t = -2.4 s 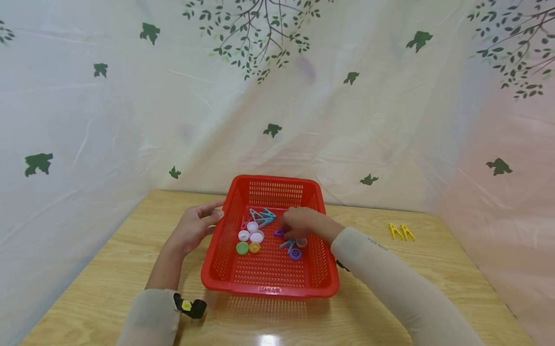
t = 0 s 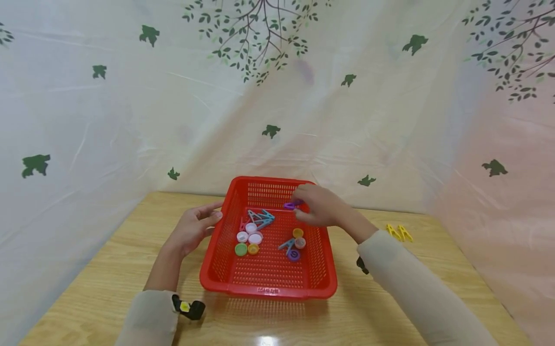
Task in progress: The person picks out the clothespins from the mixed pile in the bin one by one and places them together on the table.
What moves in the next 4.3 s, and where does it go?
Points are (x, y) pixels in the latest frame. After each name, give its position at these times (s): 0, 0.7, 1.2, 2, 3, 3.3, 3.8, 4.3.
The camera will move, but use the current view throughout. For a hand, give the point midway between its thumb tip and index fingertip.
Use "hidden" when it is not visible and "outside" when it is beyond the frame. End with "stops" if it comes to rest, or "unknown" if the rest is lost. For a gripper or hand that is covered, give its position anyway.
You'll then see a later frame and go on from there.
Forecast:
purple clothespin: (291, 206) (323, 203) (347, 207) (374, 219) (378, 229) stops
right hand: (295, 209) (324, 208) (349, 210) (373, 224) (376, 233) stops

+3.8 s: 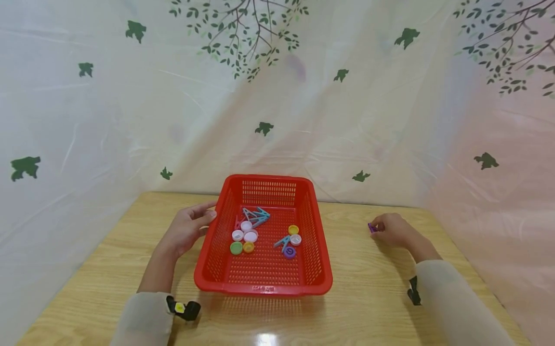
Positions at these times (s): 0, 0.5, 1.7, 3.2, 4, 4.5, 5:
right hand: (371, 231) (371, 231) (371, 216) (316, 210) (292, 233) (283, 245) (283, 250)

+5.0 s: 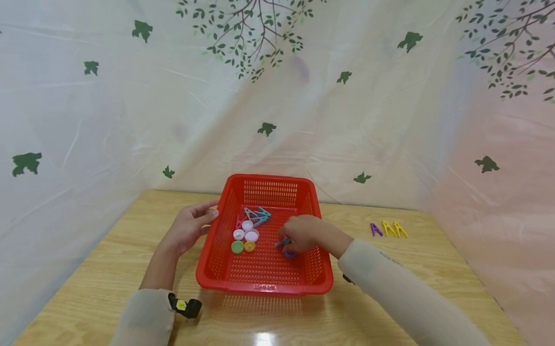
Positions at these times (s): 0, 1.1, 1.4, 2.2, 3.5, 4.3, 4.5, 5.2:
teal clothespin: (284, 242) (276, 240) (277, 241) (274, 243) (273, 239) (273, 231) (275, 228) (294, 211)
right hand: (284, 250) (276, 247) (276, 250) (273, 252) (269, 245) (269, 236) (272, 233) (292, 217)

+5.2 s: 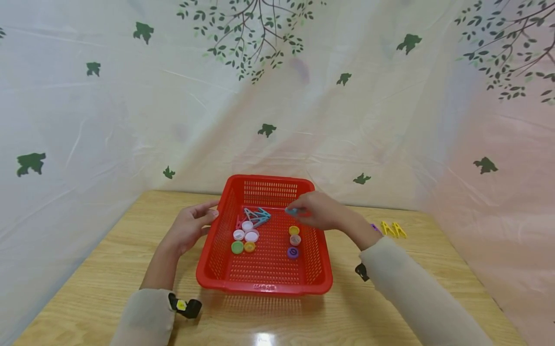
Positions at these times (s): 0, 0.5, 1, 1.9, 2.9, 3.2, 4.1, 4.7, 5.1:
teal clothespin: (293, 211) (310, 206) (331, 206) (356, 216) (360, 227) stops
right hand: (292, 217) (308, 211) (326, 211) (352, 218) (358, 229) (358, 230) (360, 228) (353, 209) (343, 194)

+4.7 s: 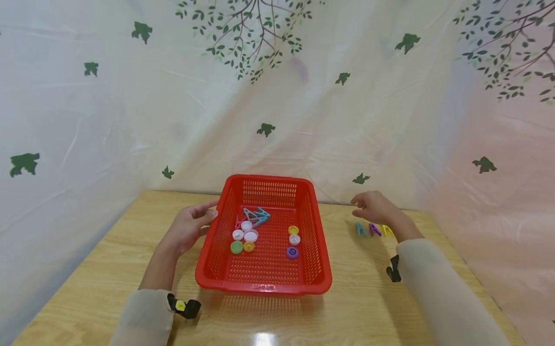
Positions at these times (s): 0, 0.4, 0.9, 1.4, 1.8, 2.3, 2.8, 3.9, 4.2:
right hand: (352, 209) (342, 194) (324, 186) (305, 185) (290, 188) (271, 191) (261, 200) (247, 219) (246, 223)

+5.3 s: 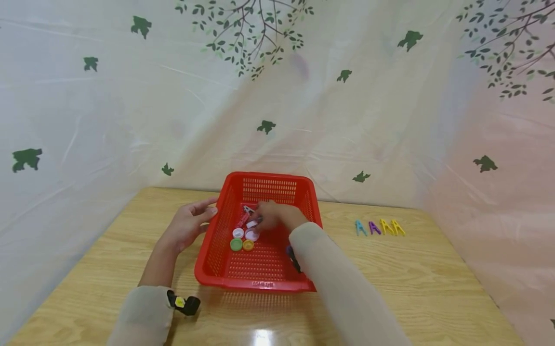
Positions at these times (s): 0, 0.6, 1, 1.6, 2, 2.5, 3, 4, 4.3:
white clothespin: (250, 210) (249, 211) (248, 213) (256, 224) (256, 226) (256, 224) (256, 225) (255, 223) (255, 219)

